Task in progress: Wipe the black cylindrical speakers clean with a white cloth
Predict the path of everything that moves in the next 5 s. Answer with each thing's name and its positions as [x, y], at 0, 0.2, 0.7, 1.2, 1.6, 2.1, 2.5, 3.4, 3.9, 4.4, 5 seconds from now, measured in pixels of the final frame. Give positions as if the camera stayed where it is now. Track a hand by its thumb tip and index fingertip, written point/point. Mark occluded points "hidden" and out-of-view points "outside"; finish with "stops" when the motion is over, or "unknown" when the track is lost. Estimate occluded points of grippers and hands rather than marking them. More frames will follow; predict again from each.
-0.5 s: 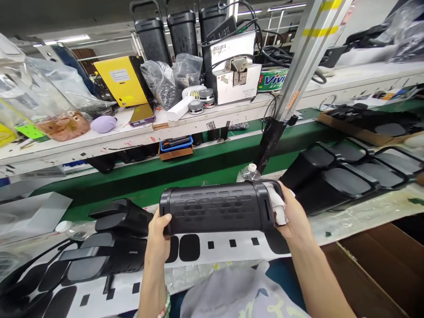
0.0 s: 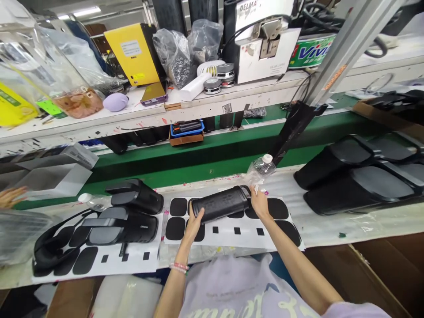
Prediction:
black cylindrical speaker with handle: [221, 204] [217, 207] [224, 203] [219, 206] [224, 220] [220, 209] [220, 209] [220, 210] [220, 209] [224, 211] [218, 212]
white cloth: [254, 187] [233, 195] [200, 203] [247, 192] [260, 196] [259, 175] [259, 157] [309, 174] [229, 174] [201, 211] [193, 206]
clear plastic bottle with white cap: [260, 170] [260, 170] [260, 170] [260, 170] [260, 170] [260, 170] [254, 170] [275, 172] [262, 178] stops
left hand: [202, 208]/[192, 200] [210, 220]/[190, 202] [208, 220]/[193, 202] [209, 224]/[190, 204] [208, 239]/[189, 216] [205, 229]/[190, 203] [205, 229]/[190, 203] [206, 230]/[189, 207] [207, 223]/[189, 206] [200, 225]/[199, 216] [205, 224]/[193, 211]
right hand: [251, 185]/[248, 188] [231, 202]/[230, 192] [199, 209]/[196, 200] [250, 186]/[248, 192] [256, 190]/[255, 196] unknown

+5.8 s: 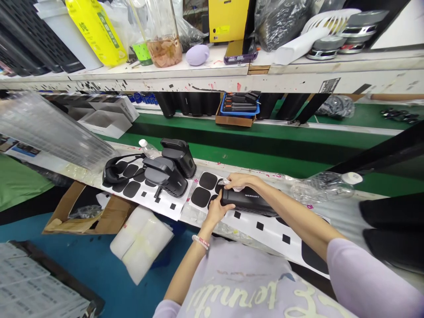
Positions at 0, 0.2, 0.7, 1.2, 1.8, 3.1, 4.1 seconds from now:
white cloth: [232, 185] [233, 186] [235, 186] [235, 186] [235, 186] [235, 187] [298, 198]
left hand: [235, 205]/[224, 189] [235, 206]/[225, 189] [235, 205]/[225, 189] [235, 205]/[225, 189] [235, 205]/[226, 189] [234, 205]/[225, 188] [228, 188]/[225, 186]
right hand: [226, 189]/[231, 189] [226, 189]/[230, 188] [226, 189]/[230, 188] [227, 190]/[231, 188] [226, 189]/[230, 188] [227, 190]/[231, 189] [298, 190]/[293, 199]

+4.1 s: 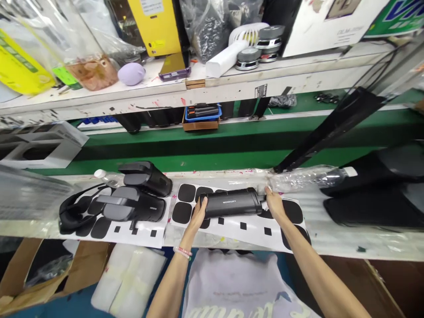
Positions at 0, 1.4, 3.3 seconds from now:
black cylindrical speaker with handle: [231, 203] [228, 201] [234, 195]
left hand: [205, 199]/[203, 195] [215, 218]/[198, 193] [218, 210]/[215, 186]

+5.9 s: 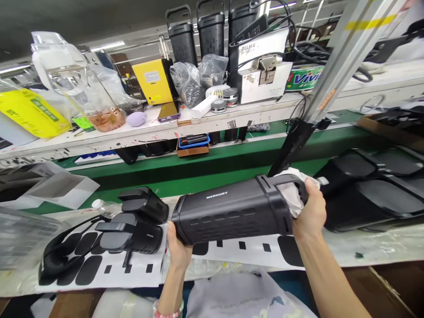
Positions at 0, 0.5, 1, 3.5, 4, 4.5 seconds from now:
black cylindrical speaker with handle: [235, 210] [227, 216] [231, 217] [215, 216] stops
white cloth: [293, 191] [284, 189] [273, 186] [239, 223] [239, 223] hidden
black-handled hammer with white wrapped head: [127, 259] [127, 259] [127, 259] hidden [246, 238] [227, 236]
left hand: [167, 218]/[182, 206] [176, 221]/[185, 210] [186, 221]/[195, 212] unknown

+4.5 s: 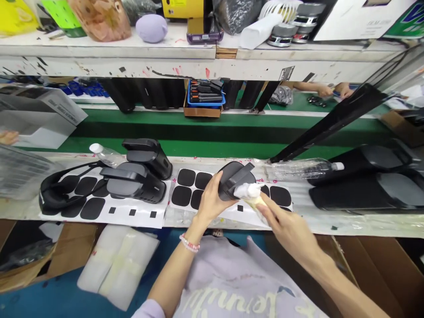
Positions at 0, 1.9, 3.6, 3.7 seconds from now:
black cylindrical speaker with handle: [235, 181] [226, 177] [254, 182] [258, 184]
black-handled hammer with white wrapped head: [257, 201] [101, 238] [147, 201] [147, 201]
left hand: [238, 200]/[222, 170] [124, 242]/[122, 245] [208, 181]/[190, 161] [229, 200]/[199, 152]
right hand: [266, 206]/[261, 192] [240, 171]/[236, 165] [337, 167]/[298, 171] [320, 167]/[290, 174]

